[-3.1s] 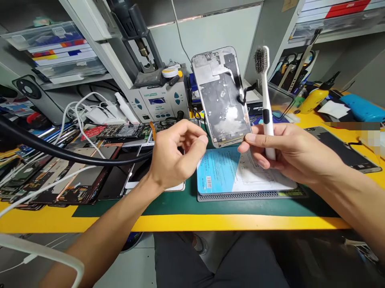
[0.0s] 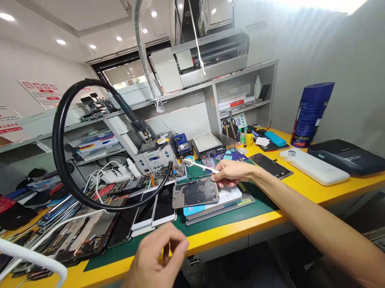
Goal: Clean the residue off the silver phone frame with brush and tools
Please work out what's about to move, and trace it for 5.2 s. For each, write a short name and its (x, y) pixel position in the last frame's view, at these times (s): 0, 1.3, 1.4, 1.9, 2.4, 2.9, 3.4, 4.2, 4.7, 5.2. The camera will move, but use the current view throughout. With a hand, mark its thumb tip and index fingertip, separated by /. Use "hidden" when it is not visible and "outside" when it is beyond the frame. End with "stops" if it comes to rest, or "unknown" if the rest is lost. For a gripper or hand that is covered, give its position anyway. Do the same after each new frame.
white toothbrush: (206, 168) (211, 175) (212, 176) (212, 177) (202, 181) outside outside outside outside outside
left hand: (182, 232)/(183, 244) (181, 175)/(184, 171) (182, 175)/(185, 173) (181, 177)/(184, 177) (158, 205)/(163, 204) outside outside outside outside outside
right hand: (209, 180)/(218, 185) (215, 176)/(213, 187) (215, 177)/(213, 188) (214, 177)/(221, 180) (202, 188)/(209, 197) outside outside outside unknown

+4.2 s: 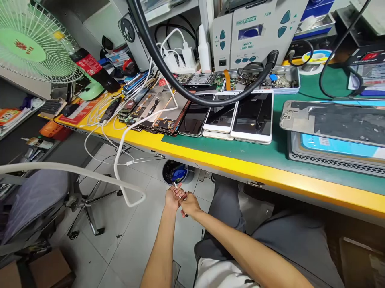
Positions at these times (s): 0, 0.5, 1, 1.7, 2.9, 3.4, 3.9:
white toothbrush: (179, 192) (171, 199) (168, 196) (173, 196) (190, 206) (186, 196) (183, 188)
left hand: (174, 181)/(179, 181) (170, 180)/(174, 181) (169, 179)/(172, 181) (171, 178)/(174, 178) (184, 189)/(187, 190) unknown

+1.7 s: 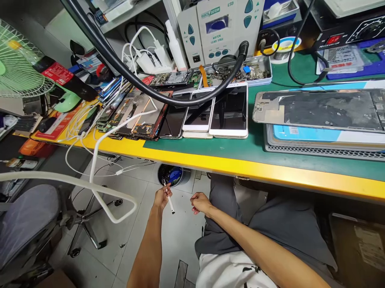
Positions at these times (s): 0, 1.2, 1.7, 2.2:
white toothbrush: (169, 199) (188, 206) (183, 197) (179, 189)
left hand: (165, 181)/(168, 181) (180, 190)/(183, 190) unknown
right hand: (187, 199)/(188, 199) (186, 213)/(188, 212) (187, 208)/(189, 207) (187, 206)/(189, 205)

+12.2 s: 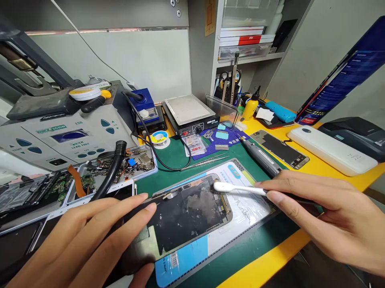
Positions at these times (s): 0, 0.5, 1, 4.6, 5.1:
white toothbrush: (262, 192) (275, 170) (232, 134) (205, 148) (244, 159)
right hand: (271, 203)/(259, 197) (289, 182)/(278, 175) (244, 136)/(232, 136) (214, 150)/(208, 149) (216, 148)/(202, 145)

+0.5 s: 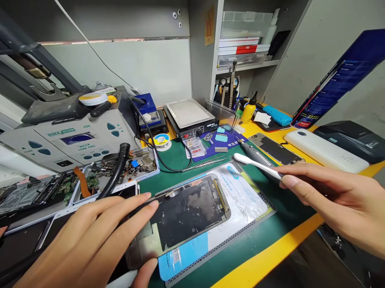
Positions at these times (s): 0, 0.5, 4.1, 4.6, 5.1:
silver phone frame: hidden (180, 216) hidden hidden (150, 126)
white toothbrush: (271, 171) (230, 137) (205, 150) (240, 159) (240, 159)
right hand: (284, 182)/(274, 176) (242, 139)/(231, 139) (214, 152)/(209, 151) (216, 150)/(202, 147) (214, 148)/(217, 153)

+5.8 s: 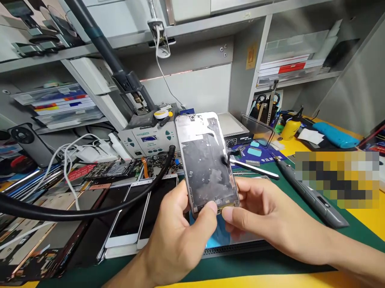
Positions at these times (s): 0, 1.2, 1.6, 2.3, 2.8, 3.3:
silver phone frame: (207, 164) (223, 169) (222, 173) (206, 169) stops
left hand: (217, 198)/(218, 196) (212, 220)/(226, 215) (208, 218)/(228, 207) (210, 203)/(214, 212) (209, 204)/(213, 212) (209, 203)/(210, 213)
right hand: (219, 227)/(224, 215) (218, 215)/(223, 224) (219, 213)/(215, 217) (218, 219)/(226, 221) stops

